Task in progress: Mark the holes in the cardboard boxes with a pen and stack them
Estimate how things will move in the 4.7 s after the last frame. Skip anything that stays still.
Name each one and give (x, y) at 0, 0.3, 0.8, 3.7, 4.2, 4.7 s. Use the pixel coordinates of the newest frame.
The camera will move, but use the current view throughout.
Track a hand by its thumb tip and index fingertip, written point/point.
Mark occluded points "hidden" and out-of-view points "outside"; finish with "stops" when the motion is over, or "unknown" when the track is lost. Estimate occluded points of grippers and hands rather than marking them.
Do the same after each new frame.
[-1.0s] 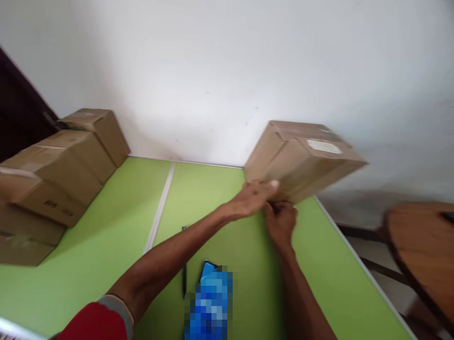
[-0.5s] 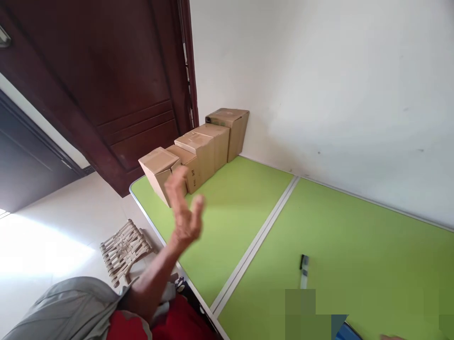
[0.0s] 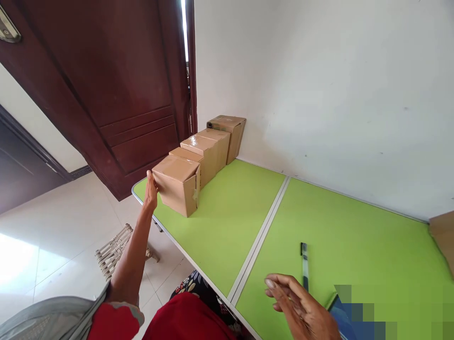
taped cardboard box with torn corner: (177, 184) (216, 204) (240, 230) outside outside outside
left hand: (150, 173)/(168, 175) (163, 190)/(182, 196) (195, 219)/(214, 228) outside outside outside
right hand: (262, 280)/(261, 281) (239, 268)/(249, 251) (263, 246)/(256, 228) unknown

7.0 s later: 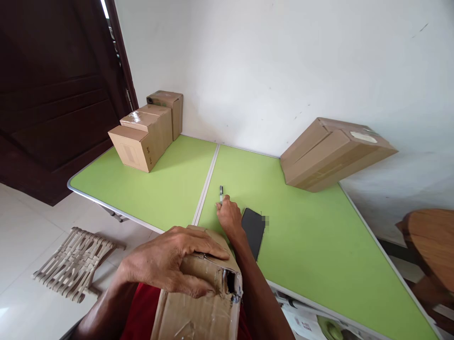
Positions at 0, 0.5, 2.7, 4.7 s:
taped cardboard box with torn corner: (199, 297) (198, 316) outside outside
black smartphone: (253, 231) (249, 232) (312, 291) (245, 227)
left hand: (215, 301)/(236, 261) (213, 304)/(233, 263) (191, 287)/(228, 259) (428, 282)/(392, 196)
right hand: (214, 201)/(219, 201) (236, 239)/(256, 244) (343, 301)/(278, 273) outside/(452, 262)

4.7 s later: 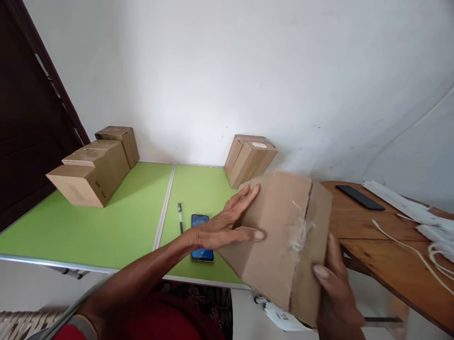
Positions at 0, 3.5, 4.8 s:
taped cardboard box with torn corner: (280, 241) (217, 189) (217, 189)
flat cardboard box with round hole: (78, 185) (143, 230) (135, 283)
left hand: (271, 239)/(260, 187) (136, 241)/(123, 224) (152, 290)/(162, 229)
right hand: (316, 255)/(305, 221) (158, 230)/(147, 230) (159, 213)/(157, 208)

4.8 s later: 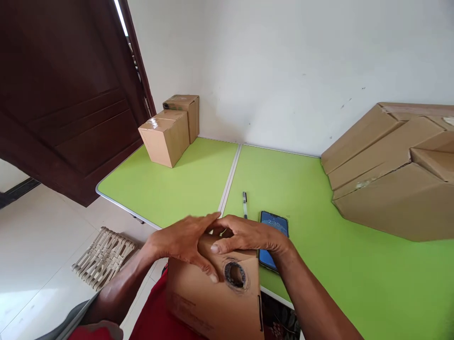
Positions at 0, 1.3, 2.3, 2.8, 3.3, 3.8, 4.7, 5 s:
flat cardboard box with round hole: (215, 288) (205, 274) (223, 282) (222, 282) (226, 282) stops
black and white pen: (245, 205) (246, 208) (269, 268) (247, 260) (297, 191) (237, 196) stops
black smartphone: (273, 238) (273, 238) (273, 238) (273, 238) (273, 238) (273, 238) (275, 242) (299, 269)
left hand: (218, 285)/(229, 219) (198, 237)/(184, 211) (213, 253)/(206, 217) (213, 260)/(205, 215) (213, 258)/(204, 216) (213, 254)/(205, 215) stops
right hand: (231, 202)/(222, 192) (247, 222)/(246, 225) (242, 244)/(228, 240) (219, 246)/(216, 242) (267, 188)/(263, 196) (231, 199)/(237, 204) (263, 248)/(276, 251) (290, 268)/(291, 260)

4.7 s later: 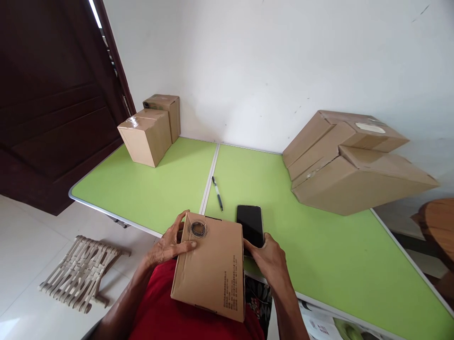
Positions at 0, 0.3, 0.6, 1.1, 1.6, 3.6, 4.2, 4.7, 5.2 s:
flat cardboard box with round hole: (210, 265) (210, 267) (211, 266) (209, 265) (211, 266) (218, 245) (403, 238) (387, 232) (404, 239)
black smartphone: (250, 228) (269, 247) (267, 258) (201, 255) (201, 257) (263, 231) stops
left hand: (197, 243)/(190, 211) (197, 244)/(189, 210) (198, 245)/(191, 211) (195, 251)/(194, 212) (195, 253)/(192, 211) (199, 221)/(185, 193) (369, 261)/(340, 193) (367, 270)/(365, 213) (411, 264)/(368, 195)
right hand: (241, 235)/(252, 236) (263, 248)/(263, 241) (272, 258)/(254, 252) (223, 244)/(192, 248) (225, 248)/(191, 255) (237, 238)/(244, 223) outside outside/(396, 206) outside/(438, 242)

